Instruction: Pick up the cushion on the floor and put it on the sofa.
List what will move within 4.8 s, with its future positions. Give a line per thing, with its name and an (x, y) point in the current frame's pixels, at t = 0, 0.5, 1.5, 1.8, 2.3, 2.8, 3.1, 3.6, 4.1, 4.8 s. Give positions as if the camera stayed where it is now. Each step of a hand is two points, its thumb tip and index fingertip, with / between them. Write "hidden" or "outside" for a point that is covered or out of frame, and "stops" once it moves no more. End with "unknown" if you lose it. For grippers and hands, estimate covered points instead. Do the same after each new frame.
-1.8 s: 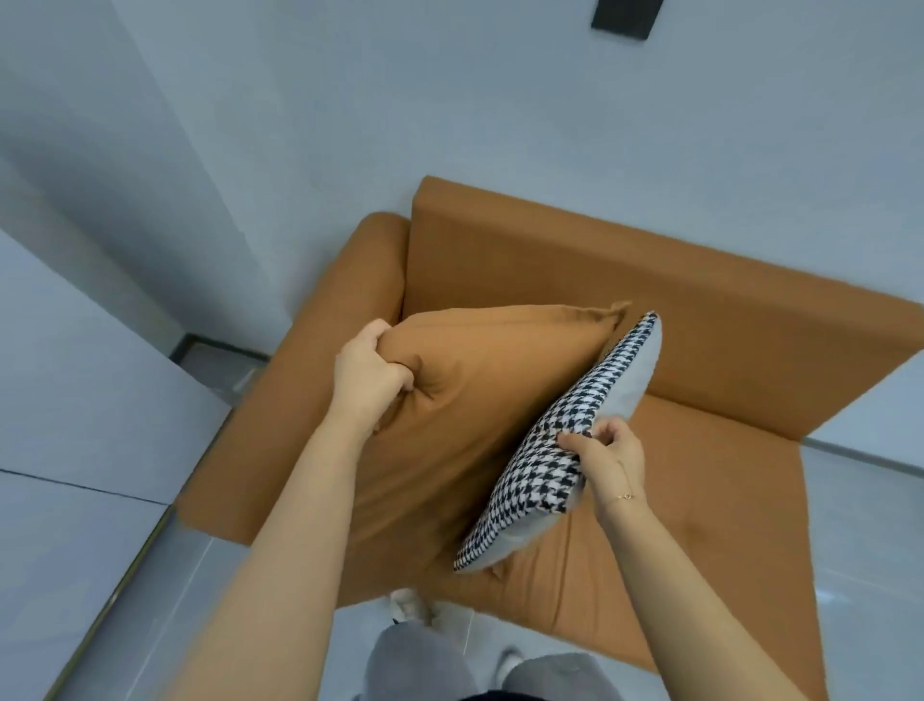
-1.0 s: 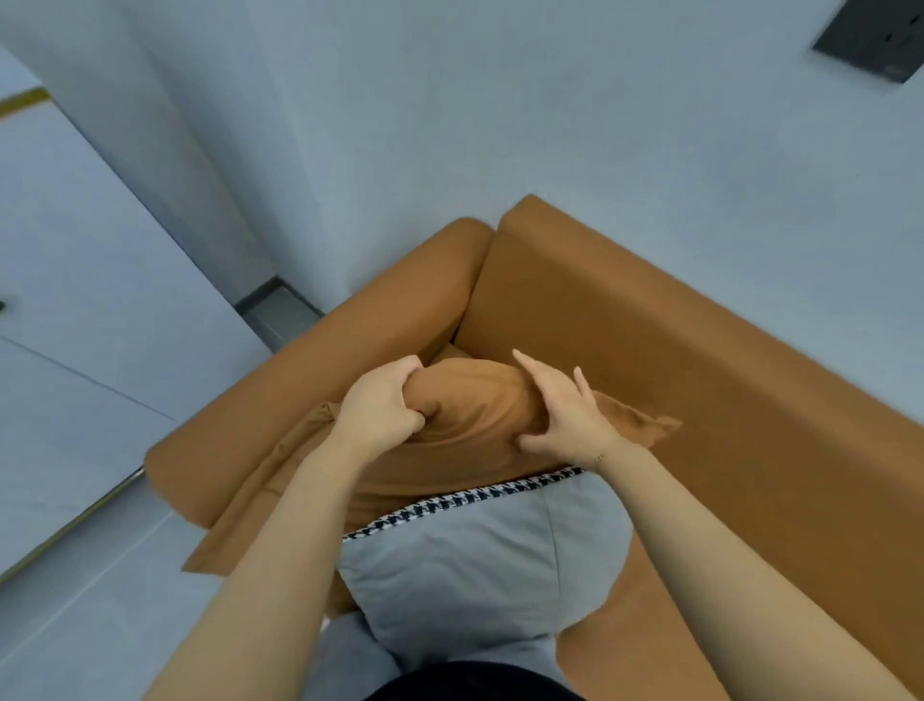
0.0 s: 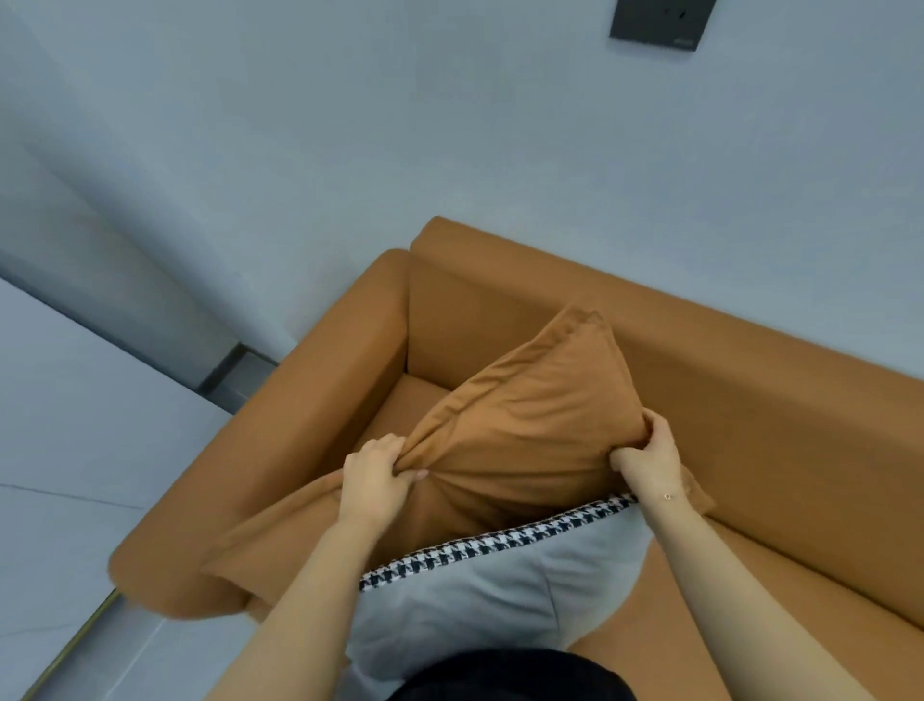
large orange cushion: (491, 463) (482, 481) (515, 410) (515, 410) (600, 352) stops
houndstooth cushion with grey back: (505, 585) (505, 585) (505, 585) (505, 585) (505, 585) (498, 549) (502, 544) (394, 530) (401, 554) (405, 489)
left hand: (429, 469)/(410, 467) (481, 468)/(465, 446) (504, 349)/(505, 316) (507, 345)/(510, 311) (471, 448)/(465, 416) (396, 517)/(385, 494) (365, 551)/(359, 531) (339, 563)/(308, 508) (312, 588)/(323, 556) (357, 547)/(340, 517)
right hand: (613, 457)/(633, 411) (513, 472)/(493, 412) (569, 387)/(591, 367) (576, 374)/(595, 364) (574, 333)/(570, 314) (489, 489)/(483, 432) (490, 481)/(486, 469) (401, 498)/(383, 495) (431, 484)/(460, 468) (407, 472)/(368, 425)

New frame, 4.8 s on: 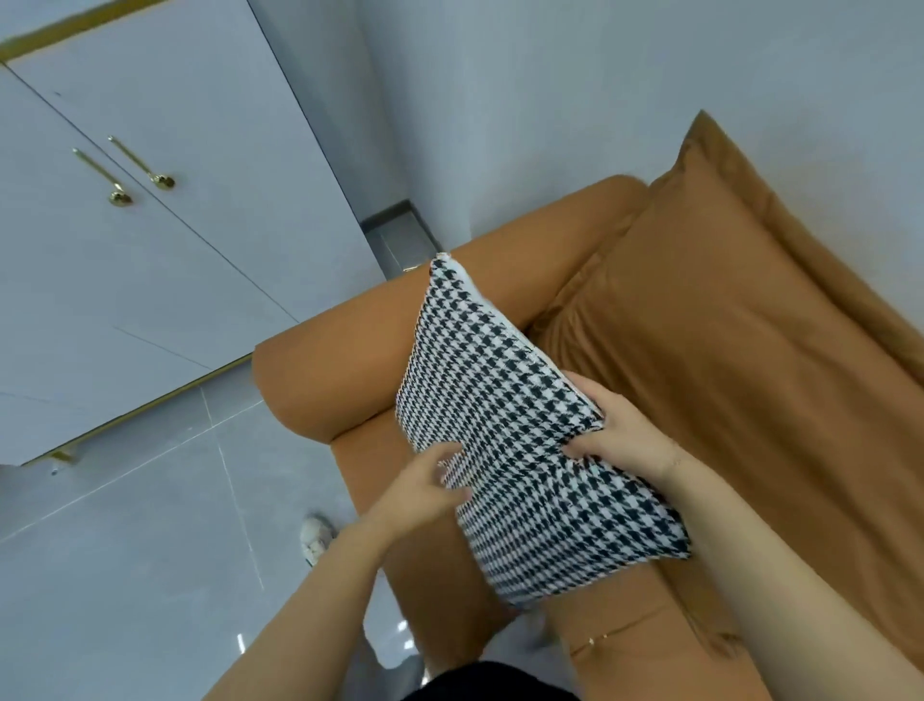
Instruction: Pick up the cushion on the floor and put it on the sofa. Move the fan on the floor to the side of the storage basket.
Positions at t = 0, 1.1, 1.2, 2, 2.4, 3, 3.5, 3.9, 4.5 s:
houndstooth cushion with grey back: (520, 441) (600, 400) stops
left hand: (474, 488)/(466, 444) (621, 497)/(627, 488) (625, 524)/(633, 511) outside outside outside outside outside outside
right hand: (566, 453)/(546, 378) (732, 554)/(738, 519) (706, 601)/(708, 572) outside outside unknown

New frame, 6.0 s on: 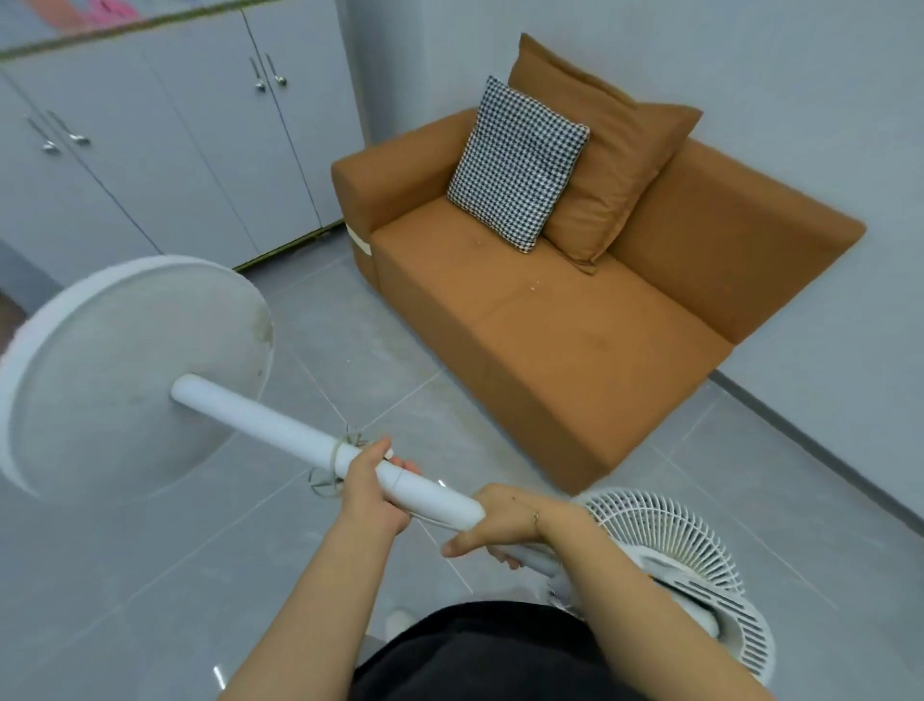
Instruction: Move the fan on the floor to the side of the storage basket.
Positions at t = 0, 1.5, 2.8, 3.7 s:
white pedestal fan: (448, 509) outside outside outside
left hand: (399, 437)/(389, 454) outside outside outside
right hand: (445, 553)/(469, 540) outside outside outside

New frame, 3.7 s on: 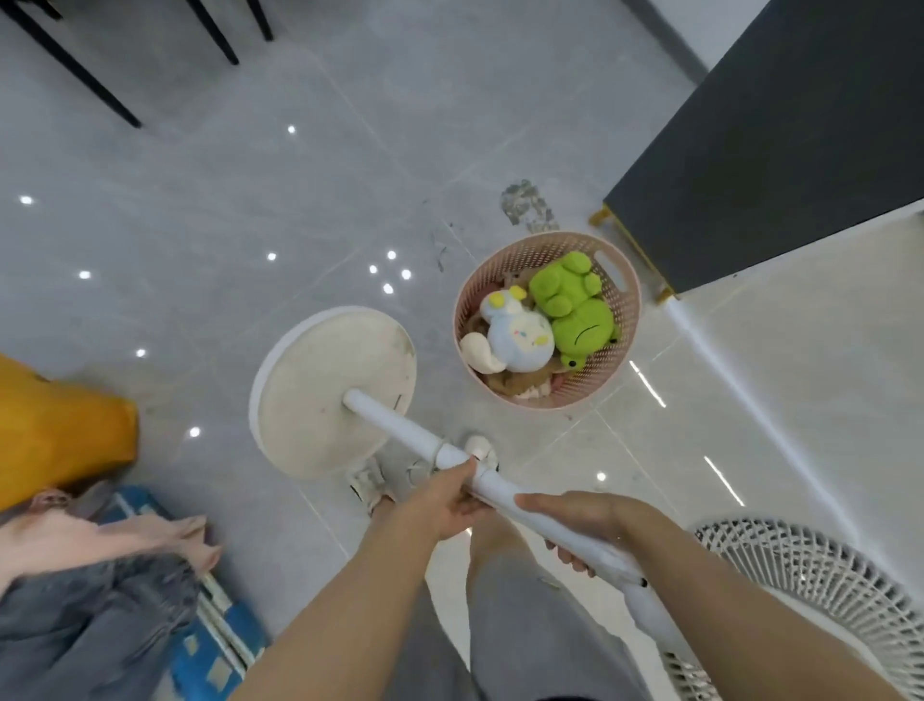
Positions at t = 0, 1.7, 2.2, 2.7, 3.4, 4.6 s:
white pedestal fan: (556, 528) hidden (406, 414) (398, 436) (382, 417) (452, 487)
left hand: (480, 465)/(486, 478) (412, 458)/(427, 463) (394, 414)/(425, 423) (406, 435)/(406, 419) (350, 392)/(361, 386) (352, 401)/(353, 374)

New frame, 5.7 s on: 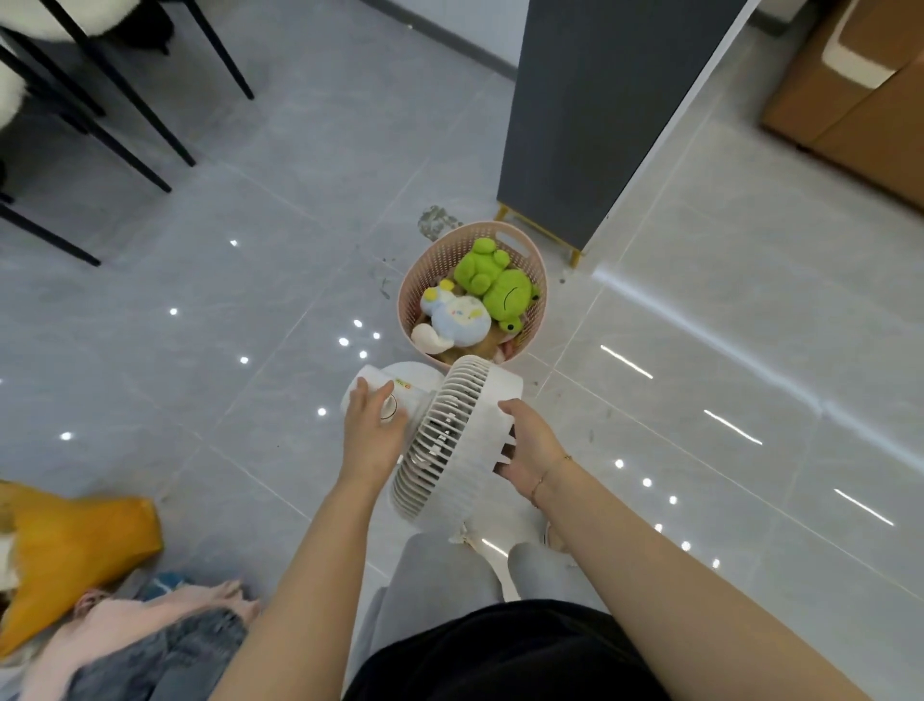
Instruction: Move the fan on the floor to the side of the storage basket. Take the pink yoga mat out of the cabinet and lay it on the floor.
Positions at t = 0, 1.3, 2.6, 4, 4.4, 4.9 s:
white pedestal fan: (440, 434) (416, 408) stops
white cabinet door with gold handle: hidden (699, 7) (699, 7) outside outside outside
left hand: (400, 403)/(391, 378) (902, 170)/(903, 168) outside outside outside outside
right hand: (497, 406)/(493, 406) outside outside outside outside outside

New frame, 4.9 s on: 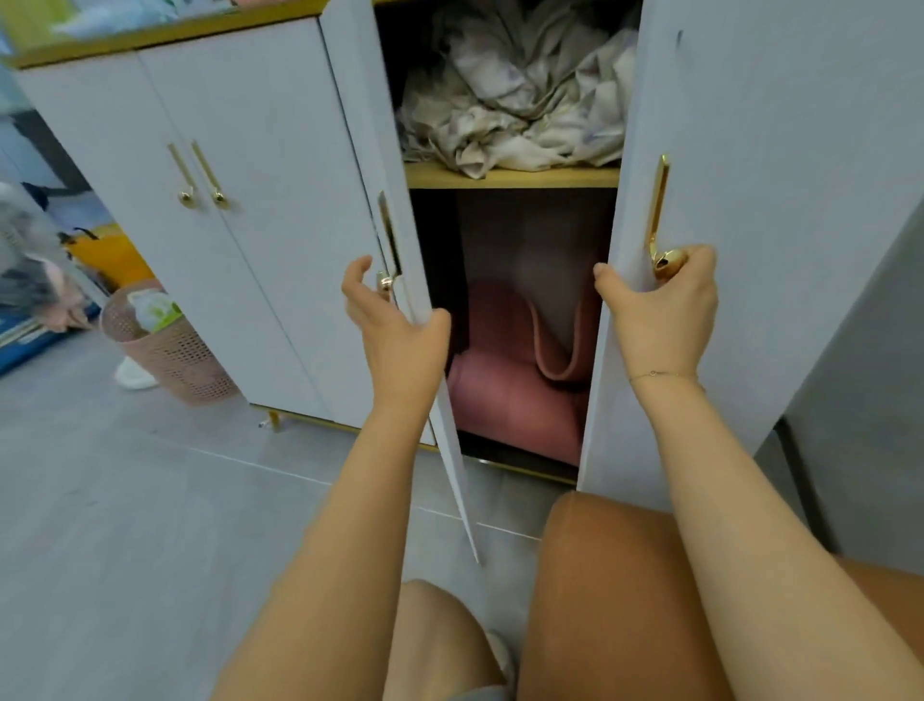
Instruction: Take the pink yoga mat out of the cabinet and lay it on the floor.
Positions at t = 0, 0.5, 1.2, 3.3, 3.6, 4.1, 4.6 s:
white cabinet door with gold handle: (397, 260) (266, 253) (338, 347) stops
white cabinet door with gold handle: (751, 231) (715, 292) (835, 364) stops
pink yoga mat: (523, 376) (523, 376) (523, 376) (593, 380) (595, 369) (594, 376) (582, 373)
left hand: (432, 314)/(376, 261) (260, 351)/(262, 358) (656, 386)/(683, 373) (526, 422)/(542, 418) (501, 445)/(516, 443) (529, 449)/(520, 435) (530, 447)/(521, 434)
right hand: (601, 261)/(663, 269) (600, 261)/(662, 271) (901, 288)/(769, 326) (606, 349)/(641, 355) (558, 393)/(624, 387) (561, 389)/(562, 390) (536, 400)/(536, 409)

